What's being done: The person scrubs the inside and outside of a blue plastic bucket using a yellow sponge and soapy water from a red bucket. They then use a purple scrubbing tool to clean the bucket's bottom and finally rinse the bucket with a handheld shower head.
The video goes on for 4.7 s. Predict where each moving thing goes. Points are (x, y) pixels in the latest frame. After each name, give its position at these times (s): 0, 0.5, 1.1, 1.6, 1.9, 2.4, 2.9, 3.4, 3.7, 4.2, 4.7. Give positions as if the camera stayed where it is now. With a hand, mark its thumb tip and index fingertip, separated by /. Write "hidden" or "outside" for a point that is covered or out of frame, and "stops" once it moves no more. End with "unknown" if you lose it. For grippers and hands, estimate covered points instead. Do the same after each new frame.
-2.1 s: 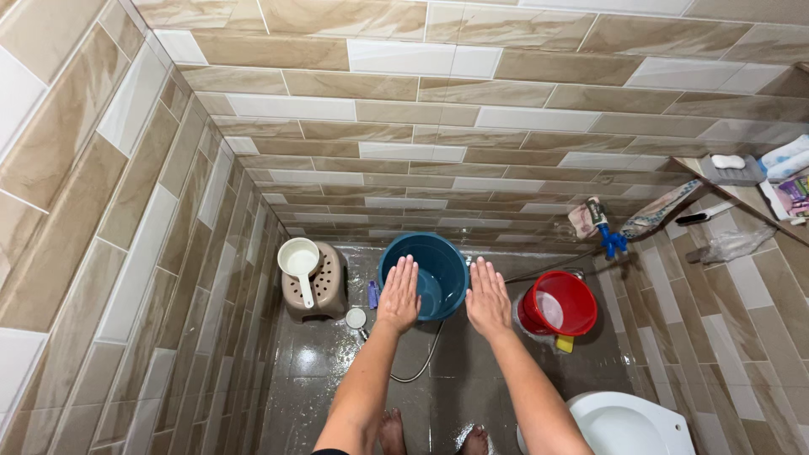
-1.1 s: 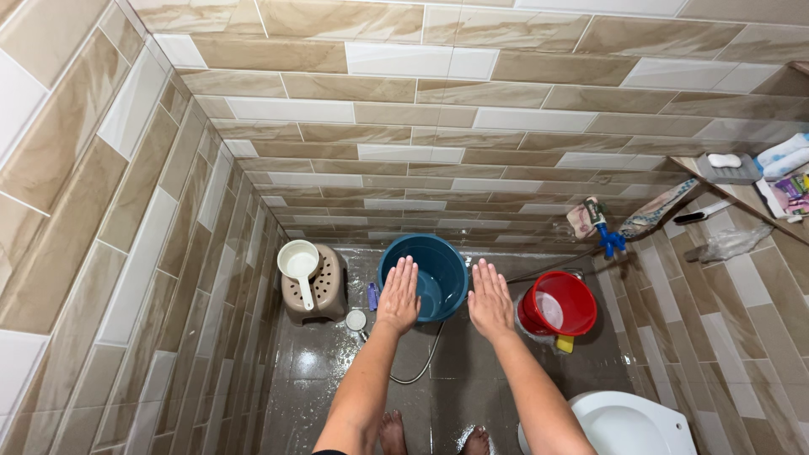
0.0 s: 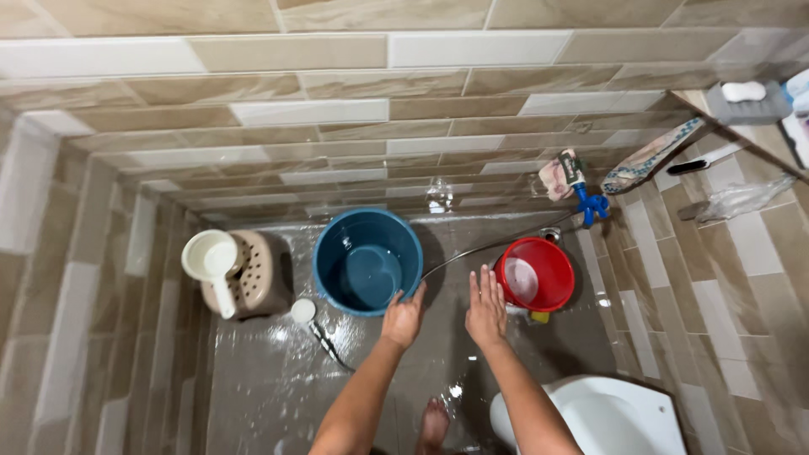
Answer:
blue plastic bucket: (368, 262) (368, 262) (368, 262) (368, 262) (368, 262) (368, 262) (368, 262) (368, 262) (368, 262) (368, 262) (369, 288)
red plastic bucket: (535, 274) (535, 274) (526, 293) (508, 308) (508, 309) (502, 309) (480, 331) (466, 341) (453, 338) stops
yellow and green sponge: (540, 316) (540, 316) (540, 316) (540, 316) (540, 316) (548, 326) (472, 328) (432, 358) (404, 345) (319, 295) (289, 277)
left hand: (421, 308)/(422, 282) (440, 304)/(454, 286) (461, 297)/(467, 282) (471, 301)/(468, 275) (469, 303)/(467, 280) (461, 301)/(464, 277) (447, 326)/(449, 301) (438, 335)/(438, 311) (437, 322)/(426, 303) (311, 281)/(284, 269) (308, 303)/(293, 280)
right hand: (475, 308)/(475, 271) (484, 301)/(496, 278) (498, 299)/(502, 290) (573, 308)/(579, 304) (552, 309)/(570, 316) (569, 316)/(579, 316) (463, 318)/(462, 300) (442, 333)/(441, 321) (465, 299)/(452, 285) (334, 244)/(324, 263) (306, 268)/(302, 258)

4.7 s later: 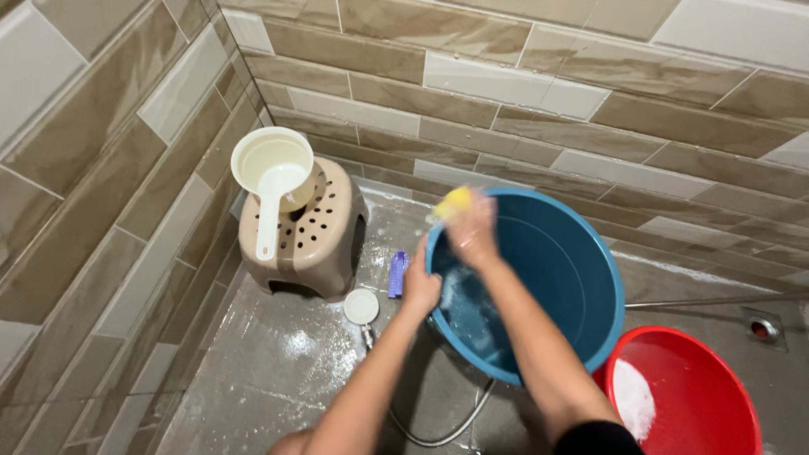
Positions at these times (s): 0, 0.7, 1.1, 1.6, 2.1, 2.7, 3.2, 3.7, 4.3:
blue plastic bucket: (525, 286) (526, 301) (525, 304) (505, 290) (516, 289) (524, 290) (543, 302) (523, 313) (527, 320)
yellow and green sponge: (455, 203) (464, 204) (607, 284) (543, 288) (515, 340) (658, 394) (653, 395) (528, 300) (475, 281)
left hand: (434, 276)/(424, 235) (430, 286)/(427, 239) (441, 288)/(436, 266) (437, 286)/(450, 237) (435, 287)/(435, 247) (443, 290)/(433, 253) (454, 298)/(454, 261) (434, 287)/(431, 251) (430, 284)/(432, 241)
right hand: (450, 223)/(449, 205) (459, 222)/(460, 213) (592, 303)/(610, 281) (517, 299)/(518, 277) (518, 357)/(506, 339) (631, 410)/(632, 404) (625, 413)/(619, 410) (511, 311)/(516, 290) (460, 296)/(457, 295)

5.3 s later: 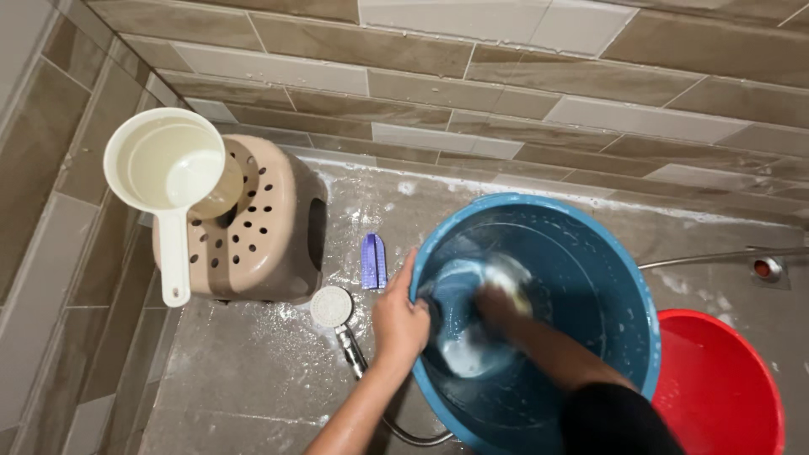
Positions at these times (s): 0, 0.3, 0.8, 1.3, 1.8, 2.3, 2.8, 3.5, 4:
blue plastic bucket: (533, 322) (535, 326) (538, 329) (543, 316) (519, 311) (524, 304) (470, 263) (479, 293) (514, 326)
yellow and green sponge: (508, 288) (469, 289) (507, 275) (475, 269) (442, 263) hidden hidden (472, 301) hidden
left hand: (417, 301)/(411, 244) (420, 301)/(414, 247) (423, 300)/(408, 259) (435, 304)/(428, 260) (403, 292)/(403, 259) (417, 297)/(426, 264) (465, 290)/(437, 253) (444, 294)/(428, 262) (439, 303)/(430, 274)
right hand: (468, 299)/(465, 288) (445, 298)/(441, 284) (465, 279)/(463, 261) (409, 316)/(407, 291) (431, 273)/(439, 252) (495, 260)/(502, 242) (436, 317)/(436, 298) (474, 310)/(465, 289) (403, 300)/(407, 286)

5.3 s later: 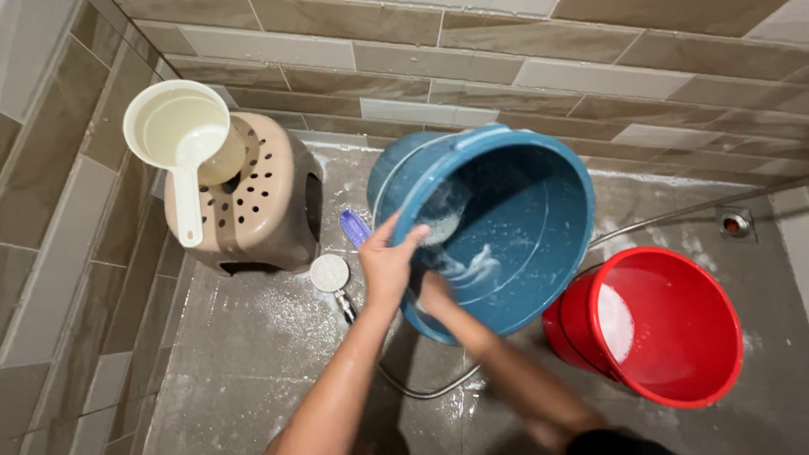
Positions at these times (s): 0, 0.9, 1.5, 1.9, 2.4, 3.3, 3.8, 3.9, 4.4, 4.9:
blue plastic bucket: (483, 233) (438, 213) (450, 239) (450, 230) (482, 226) (441, 211) (476, 252) (488, 258) (477, 254) (476, 231)
yellow and green sponge: hidden (411, 266) (438, 270) (493, 255) hidden hidden (487, 239) (450, 278) (430, 283) (406, 289)
left hand: (425, 228)/(410, 205) (407, 228)/(383, 178) (409, 232)/(397, 191) (387, 256)/(401, 190) (413, 255)/(434, 209) (372, 243)/(371, 235) (380, 253)/(382, 234) (397, 258)/(398, 247) (386, 249)/(387, 243) (387, 243)/(388, 230)
right hand: (422, 281)/(425, 275) (392, 278)/(392, 246) (414, 282)/(414, 260) (478, 264)/(477, 250) (393, 273)/(391, 260) (368, 266)/(361, 257) (448, 226)/(457, 210) (408, 261)/(415, 246) (486, 234)/(489, 234) (410, 302)/(403, 283)

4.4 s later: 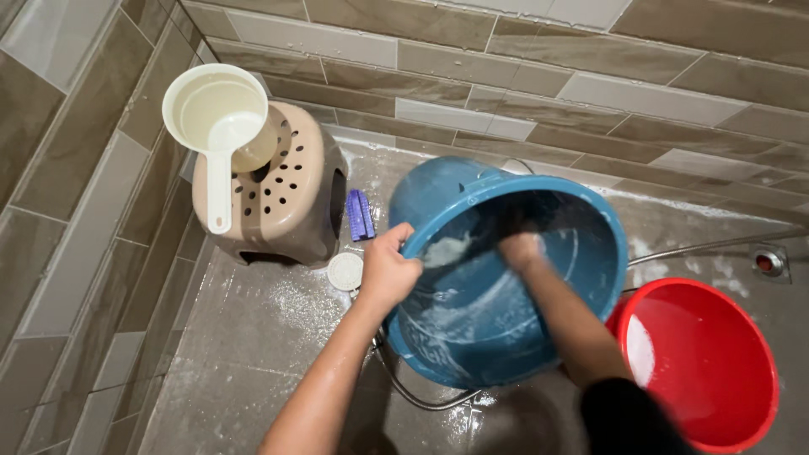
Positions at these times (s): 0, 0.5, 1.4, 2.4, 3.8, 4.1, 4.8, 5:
blue plastic bucket: (506, 274) (506, 250) (477, 237) (495, 278) (532, 266) (531, 268) (544, 296) (544, 290)
yellow and green sponge: (444, 295) (421, 299) (488, 320) (526, 195) (436, 303) (592, 202) hidden hidden
left hand: (411, 259)/(413, 253) (412, 253)/(415, 239) (426, 226)/(411, 199) (398, 251)/(421, 201) (438, 248)/(454, 207) (437, 247)/(450, 203) (443, 258)/(455, 220) (442, 256)/(461, 221)
right hand: (506, 250)/(509, 250) (423, 312)/(418, 292) (488, 337)/(469, 306) (521, 219)/(506, 202) (434, 336)/(428, 319) (588, 245)/(579, 226) (516, 262)/(513, 253) (523, 234)/(523, 217)

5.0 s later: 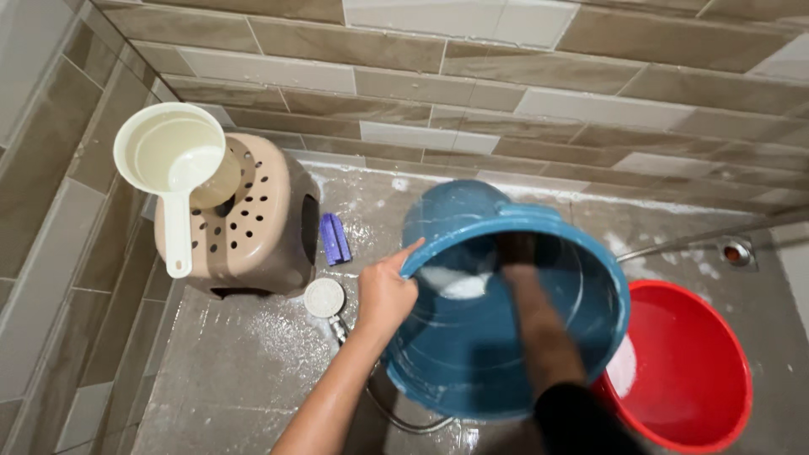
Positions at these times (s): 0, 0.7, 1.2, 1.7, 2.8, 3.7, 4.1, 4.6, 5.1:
blue plastic bucket: (506, 301) (511, 290) (509, 278) (509, 287) (495, 279) (496, 293) (499, 298) (486, 281) (501, 290)
yellow and green sponge: hidden (494, 201) (416, 273) (448, 179) (562, 198) (535, 198) (538, 267) (455, 326) hidden
left hand: (405, 275)/(421, 239) (395, 235)/(399, 268) (389, 231)/(403, 252) (412, 263)/(406, 231) (394, 262)/(387, 221) (416, 246)/(405, 226) (420, 250)/(411, 230) (392, 241)/(383, 220) (432, 278)/(424, 247)
right hand: (494, 244)/(492, 226) (476, 213)/(473, 191) (418, 257)/(418, 245) (473, 178)/(473, 162) (534, 232)/(530, 220) (520, 233)/(511, 223) (494, 277)/(494, 260) (455, 331)/(449, 317) (442, 267)/(434, 251)

